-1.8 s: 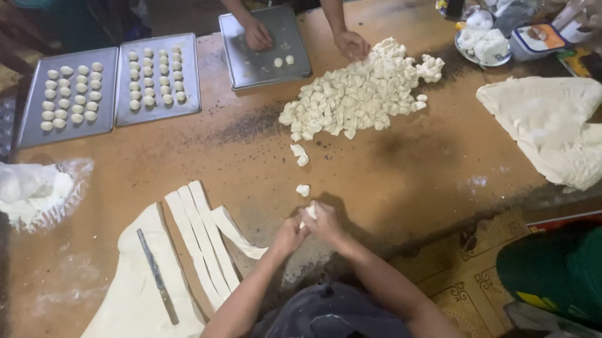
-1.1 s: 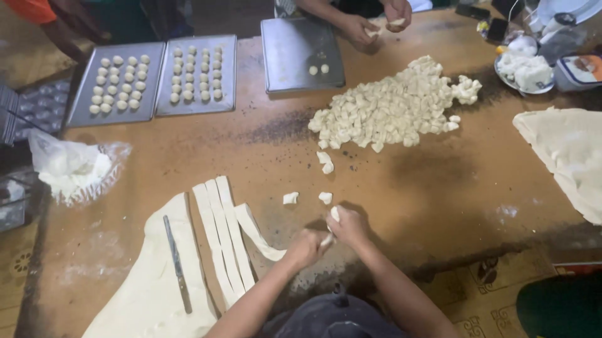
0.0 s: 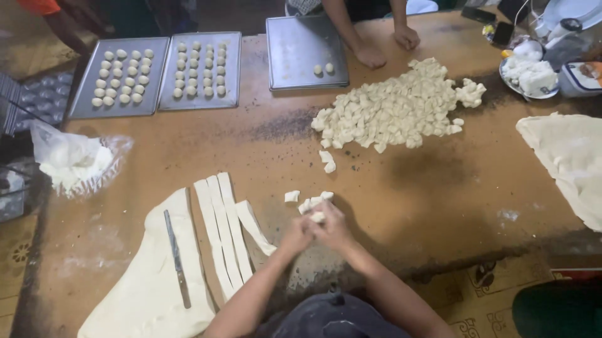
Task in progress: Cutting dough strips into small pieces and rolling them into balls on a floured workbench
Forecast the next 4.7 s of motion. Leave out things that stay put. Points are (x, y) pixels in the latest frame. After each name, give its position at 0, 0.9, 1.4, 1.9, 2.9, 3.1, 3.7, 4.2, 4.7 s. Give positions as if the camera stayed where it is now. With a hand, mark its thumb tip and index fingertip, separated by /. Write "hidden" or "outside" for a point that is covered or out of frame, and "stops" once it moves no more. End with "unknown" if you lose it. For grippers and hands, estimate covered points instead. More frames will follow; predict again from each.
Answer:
long dough strip: (263, 245) (261, 236) (262, 236) (263, 233) (287, 224) (278, 224) (301, 221) (313, 236) (313, 226)
left hand: (316, 225)/(320, 222) (310, 239)/(313, 219) (319, 240)/(322, 240) (307, 230)/(307, 238) (321, 233)/(329, 231) (306, 235)/(312, 195) (306, 229)/(311, 196) (322, 235)/(327, 228) (320, 231)/(318, 237)
right hand: (305, 220)/(311, 213) (316, 225)/(323, 206) (320, 221)/(331, 212) (304, 207)/(315, 210) (320, 214)/(329, 197) (292, 232)/(289, 219) (297, 224)/(301, 205) (322, 218)/(333, 201) (311, 212)/(317, 210)

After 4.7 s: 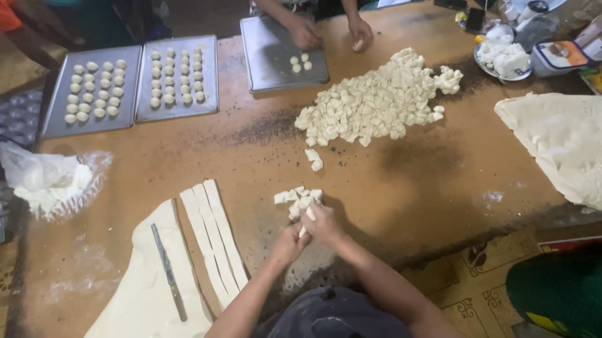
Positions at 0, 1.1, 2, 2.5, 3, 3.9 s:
long dough strip: (304, 228) (294, 219) (311, 244) (303, 222) hidden hidden
bunch of small dough pieces: (300, 199) (300, 199) (300, 199) (300, 199) (302, 204) (286, 127)
left hand: (311, 232)/(309, 238) (295, 222)/(303, 213) (305, 239)/(308, 217) (299, 230)/(302, 232) (281, 231)/(271, 212) (254, 257)/(248, 245)
right hand: (300, 214)/(306, 211) (286, 223)/(287, 212) (297, 215)/(299, 202) (290, 219)/(296, 217) (320, 234)/(323, 192) (216, 193)/(222, 190)

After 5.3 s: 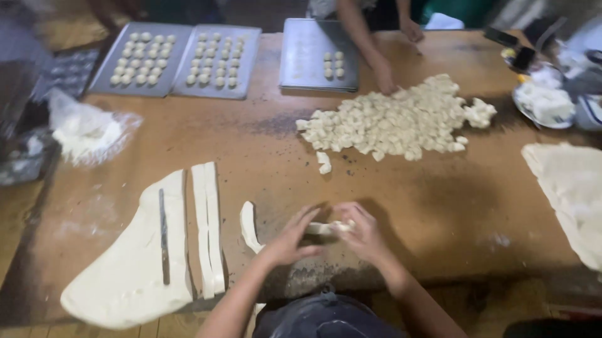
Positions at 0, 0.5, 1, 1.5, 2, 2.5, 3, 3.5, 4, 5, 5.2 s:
long dough strip: (273, 242) (255, 239) (265, 245) (267, 249) (268, 247) (265, 245) (254, 243) stops
left hand: (329, 252)/(324, 209) (314, 210)/(314, 199) (322, 216)/(324, 215) (328, 238)/(332, 224) (329, 242)/(335, 241) (320, 226)/(318, 233) (312, 217)/(317, 201) (308, 232)/(309, 198) (310, 237)/(315, 228) (302, 227)/(302, 232) (302, 236)/(306, 232)
right hand: (333, 229)/(343, 226) (302, 200)/(308, 203) (315, 215)/(319, 207) (317, 226)/(328, 206) (327, 216)/(335, 211) (315, 209)/(322, 213) (303, 211)/(303, 210) (301, 231)/(306, 209) (317, 230)/(322, 208) (297, 215)/(304, 214) (309, 226)/(313, 206)

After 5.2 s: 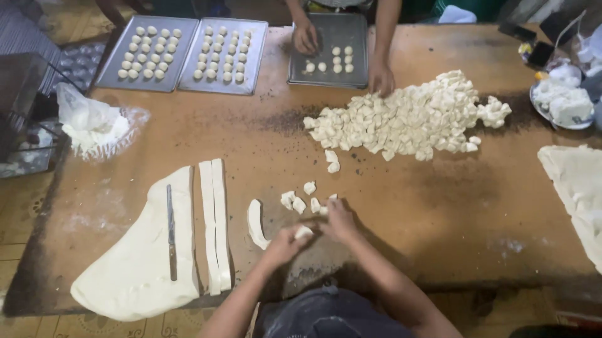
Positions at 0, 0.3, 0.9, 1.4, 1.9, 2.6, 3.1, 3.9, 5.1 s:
long dough strip: (265, 244) (259, 232) (256, 226) (268, 216) (305, 219) (317, 224) (310, 211) (319, 226) (321, 220)
left hand: (312, 238)/(316, 234) (295, 225)/(297, 209) (289, 226)/(290, 196) (283, 240)/(293, 200) (314, 222)/(318, 221) (322, 234)/(323, 238) (309, 213)/(312, 200) (327, 235)/(326, 241) (323, 225)/(321, 230)
right hand: (318, 227)/(322, 207) (295, 220)/(296, 213) (290, 222)/(291, 219) (303, 225)/(305, 208) (295, 224)/(302, 214) (312, 214)/(317, 215) (306, 211)/(307, 208) (314, 210)/(324, 215) (320, 205)/(326, 209)

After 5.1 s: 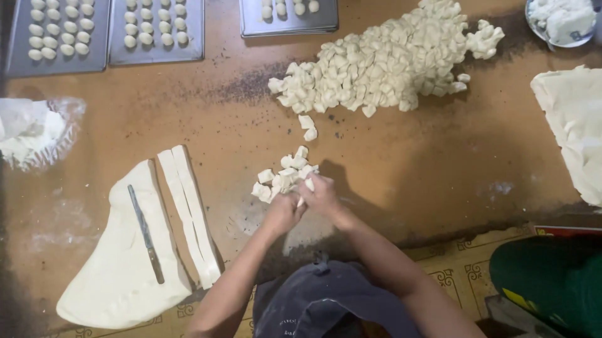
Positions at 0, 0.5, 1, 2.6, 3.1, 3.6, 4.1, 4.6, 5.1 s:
long dough strip: (198, 212) (198, 212) (198, 212) (262, 237) (268, 232) (262, 219) (260, 234) (255, 224) (256, 221)
bunch of small dough pieces: (285, 177) (292, 165) (283, 85) hidden hidden hidden hidden hidden hidden
left hand: (304, 204)/(303, 209) (288, 182)/(284, 150) (266, 176)/(292, 175) (298, 249)/(303, 240) (311, 203)/(314, 182) (314, 216)/(323, 200) (326, 224)/(324, 228) (319, 214)/(314, 220) (303, 202)/(302, 200)
right hand: (298, 182)/(306, 185) (303, 185)/(296, 147) (264, 177)/(265, 172) (320, 223)/(323, 218) (310, 207)/(316, 193) (311, 202)/(321, 185) (315, 196)/(326, 185) (311, 194)/(321, 196) (298, 198)/(306, 194)

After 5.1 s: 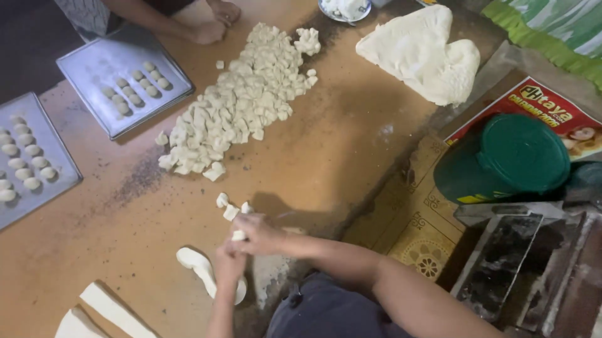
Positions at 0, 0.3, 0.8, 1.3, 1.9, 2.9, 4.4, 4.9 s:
long dough strip: (214, 286) (236, 288) (216, 280) (208, 289) (210, 294) (179, 268) (241, 237) (226, 234)
left hand: (242, 241)/(240, 239) (252, 248)/(239, 232) (255, 256)/(257, 248) (251, 245)/(252, 248) (244, 250)/(247, 257) (211, 266)/(195, 245) (250, 242)/(249, 243) (234, 240)/(233, 227)
right hand: (229, 240)/(235, 233) (250, 240)/(244, 217) (251, 224)/(253, 221) (237, 230)/(239, 221) (227, 238)/(235, 230) (215, 265)/(212, 261) (227, 241)/(231, 228) (218, 245)/(216, 236)

